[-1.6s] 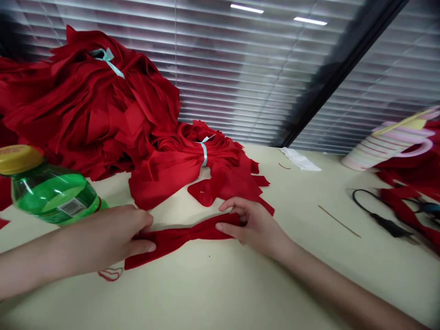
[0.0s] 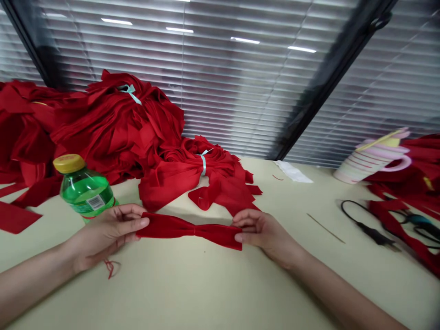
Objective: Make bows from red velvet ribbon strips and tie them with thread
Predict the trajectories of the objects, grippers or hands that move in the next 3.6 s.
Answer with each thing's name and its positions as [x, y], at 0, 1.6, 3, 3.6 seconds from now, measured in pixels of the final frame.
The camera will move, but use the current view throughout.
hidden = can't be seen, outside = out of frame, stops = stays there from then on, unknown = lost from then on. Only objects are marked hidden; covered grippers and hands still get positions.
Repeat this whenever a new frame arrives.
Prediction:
folded red velvet ribbon loop: [193, 230] [210, 224] [198, 224] [198, 224]
red velvet ribbon strip: hidden hidden [211, 280] [183, 287]

